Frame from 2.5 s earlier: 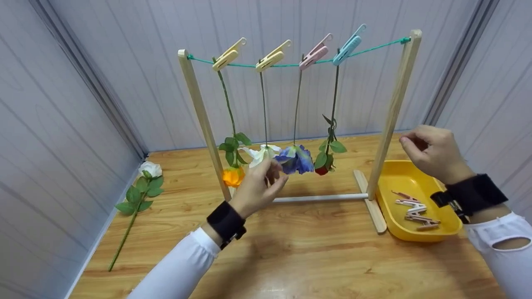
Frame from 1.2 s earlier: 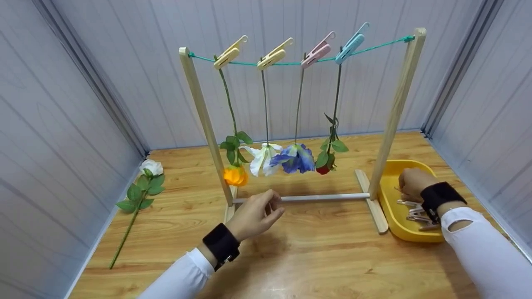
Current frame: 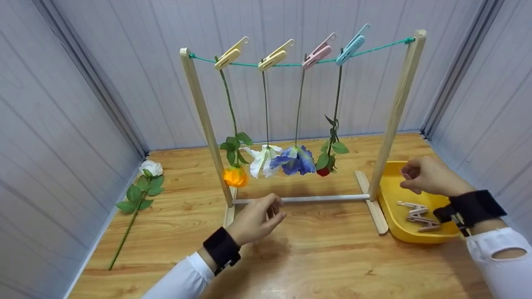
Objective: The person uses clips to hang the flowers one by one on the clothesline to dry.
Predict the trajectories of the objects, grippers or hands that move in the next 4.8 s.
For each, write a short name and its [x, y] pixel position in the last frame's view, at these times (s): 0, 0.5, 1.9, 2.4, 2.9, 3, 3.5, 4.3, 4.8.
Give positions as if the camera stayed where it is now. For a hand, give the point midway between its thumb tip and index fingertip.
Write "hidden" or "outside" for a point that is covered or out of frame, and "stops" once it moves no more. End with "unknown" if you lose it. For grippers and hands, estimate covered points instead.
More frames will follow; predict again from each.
pink clip: [407, 177] [374, 193] [320, 206] [317, 210] [316, 215] [317, 214] [323, 212] [326, 216] [329, 216]
left hand: [282, 210] [290, 206] [310, 207] [308, 208] [305, 214] [302, 212] [259, 200] [173, 200] [143, 209]
right hand: [398, 180] [368, 192] [317, 204] [315, 210] [318, 218] [320, 218] [326, 218] [332, 223] [333, 223]

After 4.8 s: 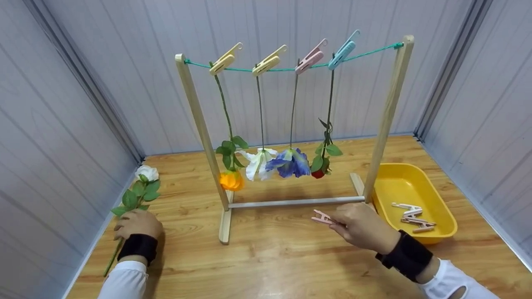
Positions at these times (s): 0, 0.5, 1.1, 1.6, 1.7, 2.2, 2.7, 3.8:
white rose: [136, 206] [141, 208] [166, 206] [180, 202] [181, 203] [187, 207] [188, 215] hidden
left hand: [139, 214] [146, 221] [175, 220] [190, 217] [191, 216] [202, 218] [218, 219] unknown

